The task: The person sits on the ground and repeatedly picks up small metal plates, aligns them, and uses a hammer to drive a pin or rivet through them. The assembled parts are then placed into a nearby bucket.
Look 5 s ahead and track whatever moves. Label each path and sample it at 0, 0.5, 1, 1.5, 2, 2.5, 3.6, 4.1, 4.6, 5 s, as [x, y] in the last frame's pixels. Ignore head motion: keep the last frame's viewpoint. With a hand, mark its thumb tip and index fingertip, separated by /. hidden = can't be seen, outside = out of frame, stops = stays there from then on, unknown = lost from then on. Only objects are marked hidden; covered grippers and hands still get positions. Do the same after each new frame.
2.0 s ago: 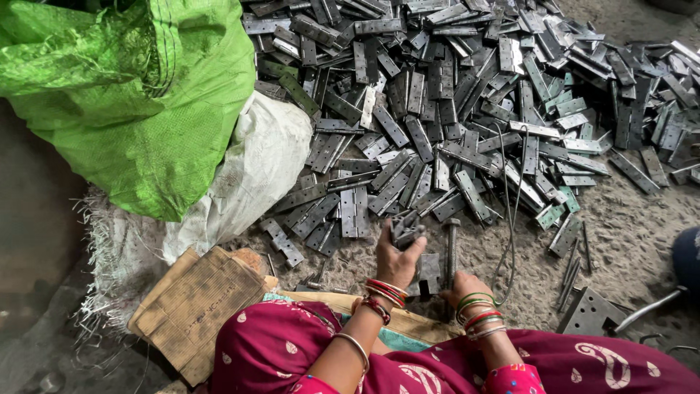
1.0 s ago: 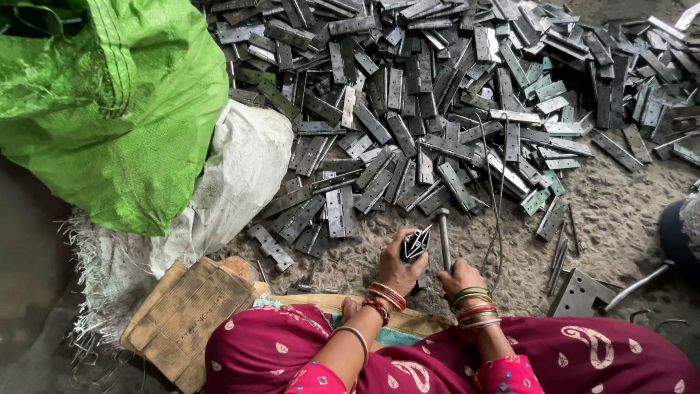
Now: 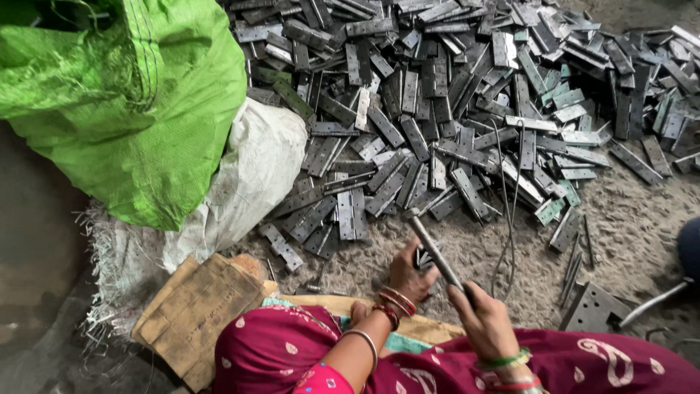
long steel bolt used as a hammer: [440, 260] [418, 268] [473, 257] [453, 257] [429, 265] [436, 264] [450, 259] [447, 264] [480, 248] [445, 258]
right hand: [454, 295]/[454, 299] [435, 298]/[442, 307] [475, 303]/[465, 310] [468, 298]/[459, 308] [441, 297]/[443, 308] [446, 296]/[446, 308] [454, 292]/[453, 303] [450, 295]/[450, 310] [479, 293]/[476, 306] [455, 292]/[457, 303]

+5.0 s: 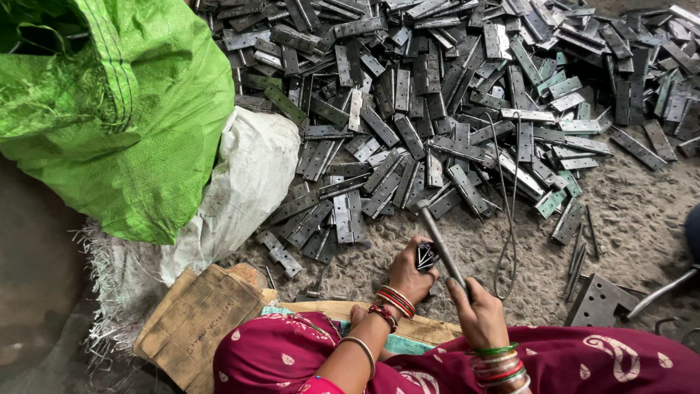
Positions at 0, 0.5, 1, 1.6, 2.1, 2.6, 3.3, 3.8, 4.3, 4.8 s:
stack of metal hinges: [427, 256] [431, 259] [431, 261] [441, 269] [441, 268] [431, 258] [439, 293] outside hidden hidden
left hand: [436, 267]/[430, 246] [436, 265]/[431, 248] [438, 265]/[433, 248] [439, 275]/[441, 256] [442, 273]/[441, 255] [441, 274]/[436, 258] [427, 249]/[434, 255] [406, 235]/[417, 246] [414, 237]/[415, 233] [287, 202]/[291, 196]
right hand: [454, 286]/[457, 297] [450, 282]/[458, 278] [436, 288]/[442, 281] [447, 276]/[451, 266] [463, 273]/[452, 266] [442, 284]/[446, 267] [438, 305]/[429, 304] outside [694, 284]/[672, 278] [436, 252]/[435, 256]

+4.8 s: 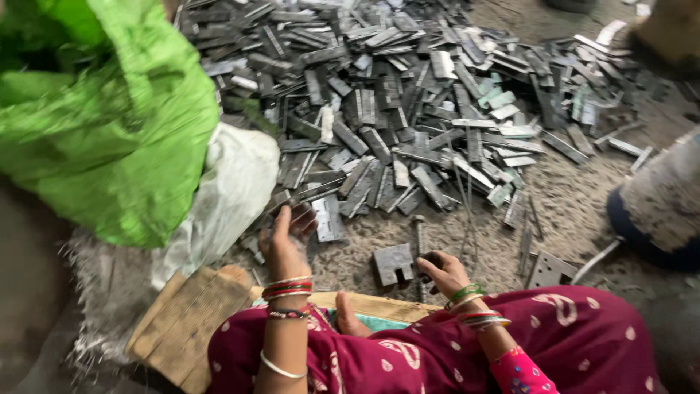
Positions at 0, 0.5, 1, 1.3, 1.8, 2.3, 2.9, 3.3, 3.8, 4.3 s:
stack of metal hinges: hidden hidden hidden hidden [320, 209] [265, 211] [278, 210] [296, 211] [324, 218] [333, 217]
left hand: [285, 209]/[288, 205] [281, 202]/[289, 194] [287, 203]/[295, 196] [284, 205]/[291, 197] [280, 201]/[282, 195] [251, 204]/[253, 188] [268, 204]/[264, 195] [288, 204]/[279, 196] [316, 207]/[310, 201] [327, 207]/[322, 203]
right hand: [421, 260]/[420, 264] [341, 241]/[359, 230] [348, 234]/[368, 228] [350, 233]/[359, 233] [365, 193]/[357, 202] [299, 222]/[295, 210] [306, 252]/[306, 238] [387, 255]/[388, 255] [411, 286]/[424, 267] [415, 280]/[423, 262]

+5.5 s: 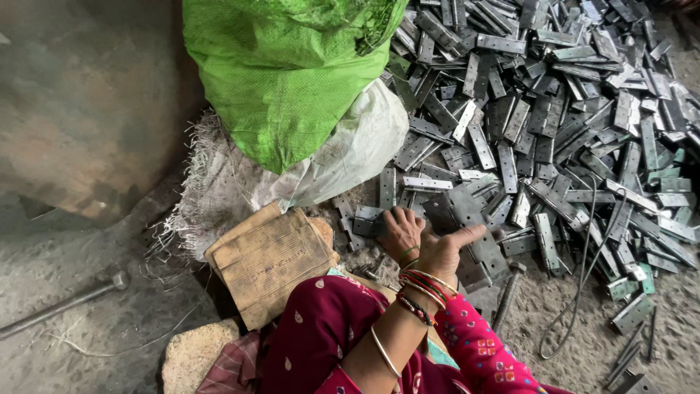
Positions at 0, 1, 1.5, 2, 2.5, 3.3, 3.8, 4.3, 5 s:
stack of metal hinges: [466, 235] [440, 224] [463, 241] [456, 232] [448, 235] [455, 247] [466, 264] [476, 277] [478, 282]
dark metal hinge: [387, 188] [387, 188] [387, 188] [387, 188] [375, 231] [536, 263] [522, 299] [509, 302] [507, 302]
left hand: [480, 226]/[473, 220] [450, 198]/[447, 209] [471, 220]/[463, 215] [460, 207]/[440, 189] [452, 212]/[414, 217] [457, 225]/[440, 222] [476, 248]/[471, 247] [504, 268]/[493, 267] [496, 274]/[491, 272]
right hand: [377, 237]/[384, 208] [521, 223]/[512, 224] [463, 237]/[470, 223] [376, 208]/[395, 198] [405, 248]/[413, 228] [518, 290]/[532, 286] [496, 320]/[513, 319] [495, 318]/[508, 306] [523, 311]/[505, 308]

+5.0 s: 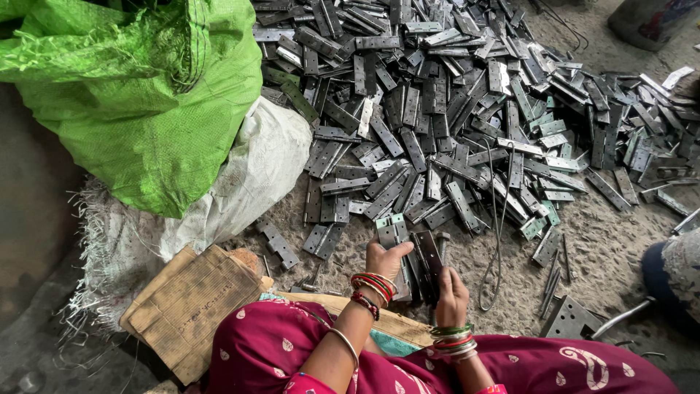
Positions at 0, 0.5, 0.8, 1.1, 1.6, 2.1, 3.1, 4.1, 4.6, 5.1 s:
long steel bolt used as a hammer: [443, 252] [443, 252] [443, 252] [443, 252] [439, 277] [447, 274] [462, 259] [443, 266] [452, 278] [452, 278]
stack of metal hinges: [398, 255] [401, 258] [396, 259] [406, 250] [423, 261] [425, 265] [423, 265] [424, 265] [423, 263] [420, 280]
dark metal hinge: [428, 265] [449, 261] hidden hidden hidden hidden hidden hidden hidden hidden
left hand: [410, 243]/[407, 243] [414, 238]/[402, 246] [414, 252]/[411, 247] [421, 262]/[414, 252] [432, 272]/[421, 253] [434, 275]/[422, 257] [433, 271]/[424, 258] [435, 271]/[425, 258] [436, 272]/[423, 257] [435, 267]/[431, 268]
right hand: [446, 268]/[434, 270] [468, 269]/[460, 266] [420, 282]/[418, 269] [439, 292]/[450, 289] [426, 313]/[439, 301] [436, 297]/[447, 300] [457, 305]/[461, 301] [445, 299]/[445, 305] [439, 297]/[445, 294] [430, 299]/[430, 291]

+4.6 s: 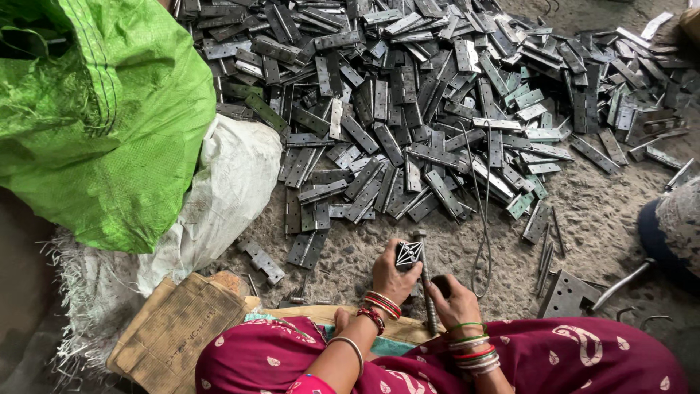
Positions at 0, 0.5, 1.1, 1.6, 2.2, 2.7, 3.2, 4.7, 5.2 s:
stack of metal hinges: [408, 254] [407, 272] [418, 287] [466, 272] outside hidden hidden hidden hidden
dark metal hinge: [306, 248] [306, 248] [306, 248] [306, 248] [306, 248] [306, 248] [306, 248] [315, 212] [304, 209]
left hand: [421, 261]/[407, 248] [418, 258]/[415, 258] [405, 244]/[402, 258] [389, 233]/[402, 247] [398, 246]/[396, 248] [397, 221]/[400, 218] [241, 192]/[250, 186] [254, 188]/[254, 185] [260, 188]/[272, 178]
right hand: [428, 286]/[436, 281] [419, 289]/[420, 281] [417, 297]/[413, 295] [471, 282]/[461, 279] outside [485, 276]/[475, 277] [345, 250]/[351, 248] [336, 218]/[334, 223] [327, 189]/[327, 174]

